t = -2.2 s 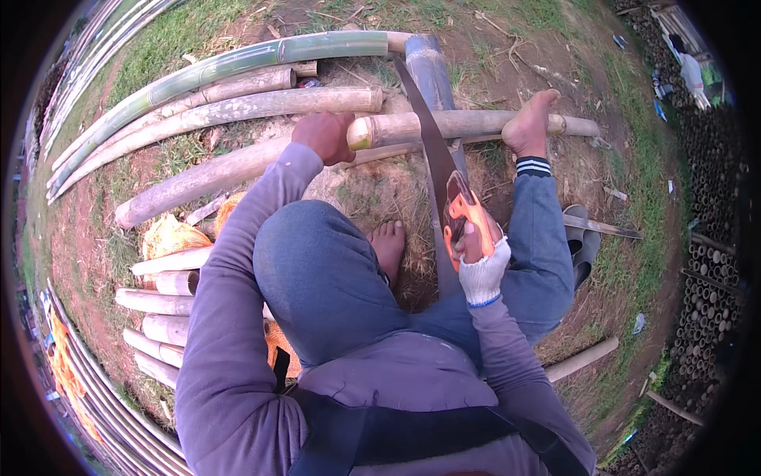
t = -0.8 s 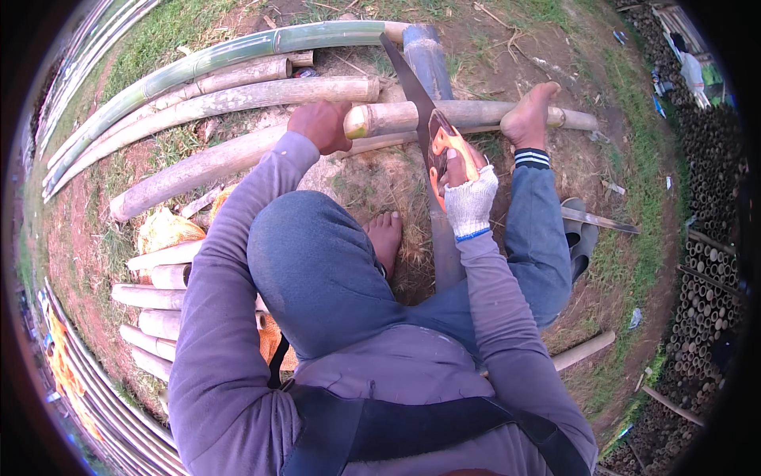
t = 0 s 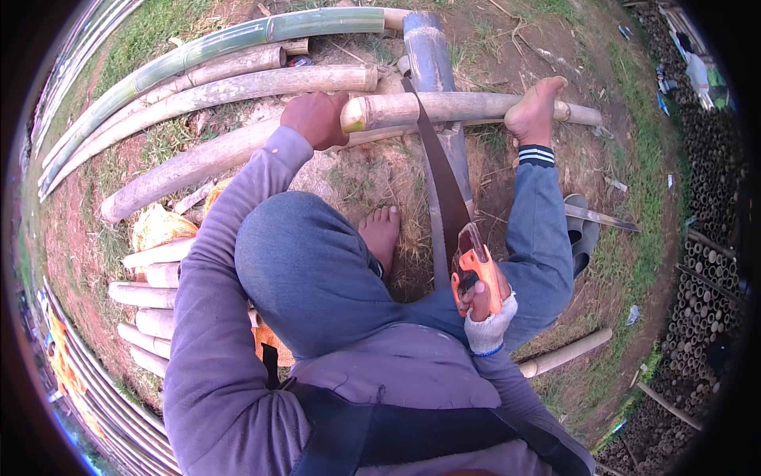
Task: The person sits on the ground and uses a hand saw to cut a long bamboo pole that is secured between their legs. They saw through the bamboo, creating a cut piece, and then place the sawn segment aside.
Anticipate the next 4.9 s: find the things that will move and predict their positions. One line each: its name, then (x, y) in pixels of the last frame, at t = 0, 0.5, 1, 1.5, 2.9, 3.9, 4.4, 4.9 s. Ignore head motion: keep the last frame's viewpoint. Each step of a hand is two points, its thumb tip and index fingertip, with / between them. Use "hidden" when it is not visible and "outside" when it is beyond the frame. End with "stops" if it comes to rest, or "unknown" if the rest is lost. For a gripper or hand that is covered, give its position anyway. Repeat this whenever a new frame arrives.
hand saw with orange handle: (452, 208) (449, 208) (450, 205) (454, 214) (434, 168) (451, 168) (443, 173) (439, 174)
medium-length pale bamboo pole: (247, 145) (241, 150) (243, 150) (239, 148) (236, 157) (246, 154) (234, 168) (220, 165)
left hand: (342, 140)/(340, 105) (340, 140)/(333, 109) (341, 142)/(333, 110) (345, 141)/(338, 111) (341, 142)/(331, 110) (364, 138)/(363, 109) (357, 143)/(354, 113) (307, 148)/(309, 117)
right hand: (477, 275)/(477, 251) (474, 271)/(476, 244) (477, 271)/(477, 247) (478, 278)/(480, 253) (454, 222)/(455, 206) (481, 222)/(477, 209) (480, 221)/(473, 215) (473, 225)/(472, 214)

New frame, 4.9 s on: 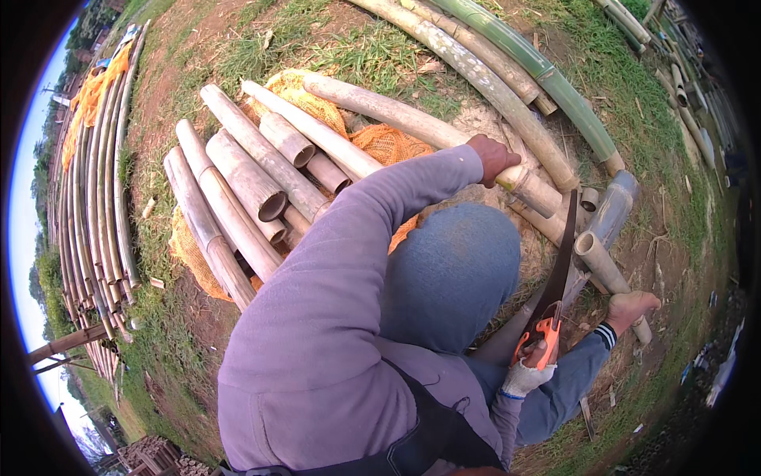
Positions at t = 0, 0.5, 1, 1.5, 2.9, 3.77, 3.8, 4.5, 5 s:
hand saw with orange handle: (554, 292) (546, 290) (610, 287) (628, 364) (615, 356) (612, 363) (612, 363) (615, 356) (591, 442)
medium-length pale bamboo pole: (434, 131) (368, 84) (362, 82) stops
left hand: (489, 183)/(510, 165) (406, 126)/(413, 102) (401, 187)/(400, 160) (260, 228)/(232, 221) (316, 220)/(300, 230) outside outside outside (418, 211)/(436, 222)
right hand: (545, 342)/(546, 333) (540, 341)/(548, 327) (607, 348)/(599, 339) (622, 370)/(627, 371) (605, 363)/(614, 364) (599, 368)/(607, 373) (600, 368)/(607, 373) (600, 368)/(611, 372) (582, 447)/(580, 451)

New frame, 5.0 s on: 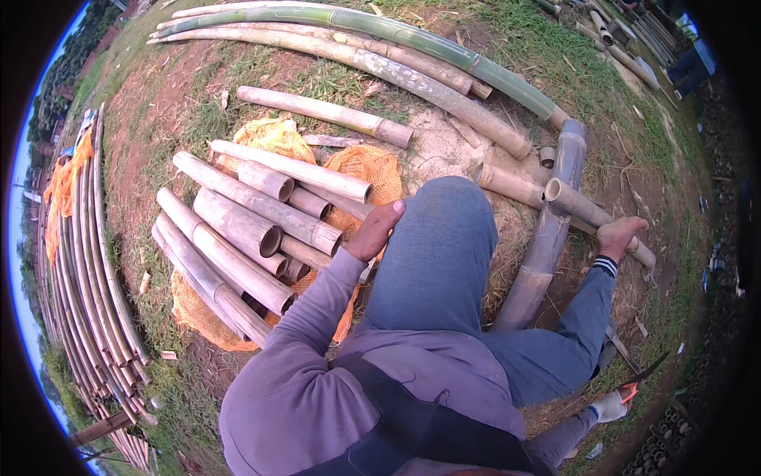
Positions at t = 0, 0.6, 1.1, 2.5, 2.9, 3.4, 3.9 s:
hand saw with orange handle: (636, 381) (601, 385) (570, 386) (581, 387) stops
sawn bamboo segment with yellow-grey patches: (601, 220) (601, 220) (601, 220) outside (519, 468) (641, 377) (641, 377)
long mottled bamboo pole: (363, 59) (363, 59) (401, 69) hidden (380, 70) (380, 71) (386, 72)
left hand: (402, 197)/(421, 207) (463, 162)/(459, 144) (500, 149)/(512, 124) (484, 146)/(493, 132) (474, 144)/(478, 128) (465, 130)/(485, 108) (471, 135)/(487, 117)
right hand: (630, 388)/(629, 394) (571, 418)/(558, 411) (575, 392)/(571, 394) (488, 461)/outside (454, 454)/(453, 458) (595, 398)/(589, 394) (574, 324)/(580, 320)

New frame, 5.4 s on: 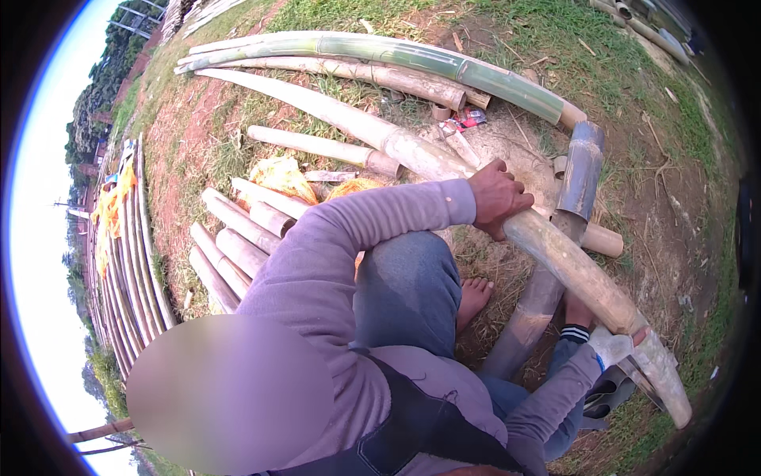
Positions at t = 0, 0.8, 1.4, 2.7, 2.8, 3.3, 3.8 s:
long mottled bamboo pole: (434, 164) (481, 221) (513, 200) (499, 192) (492, 195) (581, 243) (555, 229)
flat bamboo measuring stick: (640, 383) (640, 383) (640, 383) (630, 368) (630, 365) (668, 334) (678, 307)
left hand: (499, 237)/(516, 204) (459, 179)/(423, 188) (485, 174)/(485, 156) (436, 172)/(444, 133) (442, 180)/(451, 142) (555, 291)/(576, 263) (602, 283)/(621, 254)
right hand: (636, 325)/(643, 326) (663, 311)/(652, 297) (590, 376)/(600, 378) (609, 339)/(604, 344) (606, 337)/(603, 336) (636, 313)/(639, 304) (625, 263)/(621, 257)

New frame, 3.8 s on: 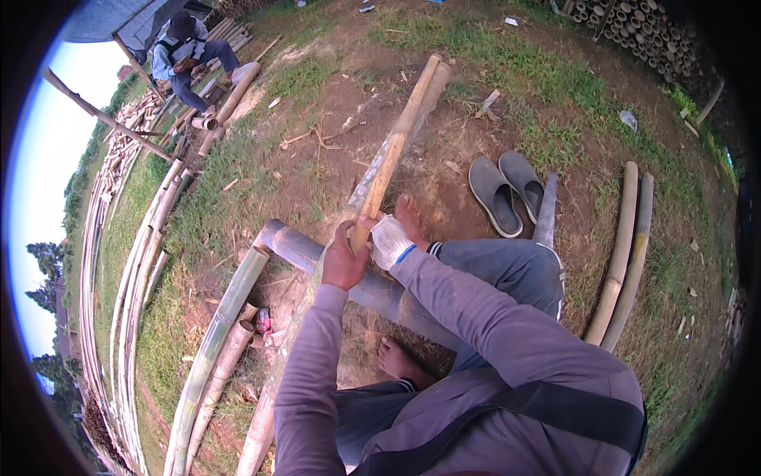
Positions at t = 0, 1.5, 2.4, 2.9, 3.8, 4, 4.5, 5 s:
hand saw with orange handle: (546, 217) (540, 219) (452, 296) (376, 294) (350, 280) (377, 288) (345, 281) (370, 296)
long mottled bamboo pole: (315, 297) (331, 276) (322, 299) (320, 296) (321, 295) (322, 295) (325, 258) (325, 258)
flat bamboo measuring stick: (397, 143) (373, 163) (358, 197) (353, 206) (352, 210) (351, 210) (387, 173) (446, 199)
left hand: (370, 247)/(349, 223) (334, 235)/(334, 225) (339, 242)/(332, 222) (338, 244)/(330, 224) (337, 243)/(329, 223) (339, 244)/(331, 224) (383, 213)/(361, 198) (428, 230)/(416, 208)
right hand: (360, 215)/(360, 216) (459, 242)/(468, 241) (541, 328)/(549, 311) (419, 341)/(417, 320) (384, 318)/(387, 302) (421, 335)/(421, 318) (380, 333)/(394, 320) (388, 314)/(388, 290)

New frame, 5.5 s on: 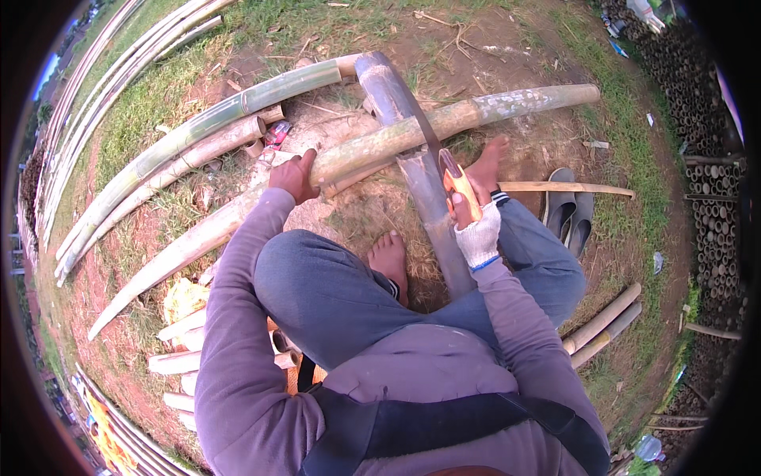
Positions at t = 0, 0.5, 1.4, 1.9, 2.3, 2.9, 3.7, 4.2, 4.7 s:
hand saw with orange handle: (438, 152) (403, 158) (408, 173) (415, 184) (429, 218) (434, 198) (410, 178) (400, 150) (395, 144)
long mottled bamboo pole: (333, 164) (312, 173) (311, 178) (312, 175) (305, 180) (320, 170) (306, 178) stops
left hand: (316, 191)/(311, 156) (292, 203)/(285, 171) (293, 205)/(285, 176) (294, 201)/(288, 171) (291, 207)/(282, 178) (300, 194)/(296, 166) (286, 201)/(280, 171) (294, 200)/(286, 167) (292, 204)/(281, 173)
right hand: (455, 194)/(463, 178) (429, 199)/(434, 186) (435, 219)/(443, 200) (438, 231)/(446, 211) (457, 269)/(462, 248) (453, 243)/(461, 225) (440, 234)/(446, 218) (418, 174)/(432, 169) (412, 168)/(425, 164)

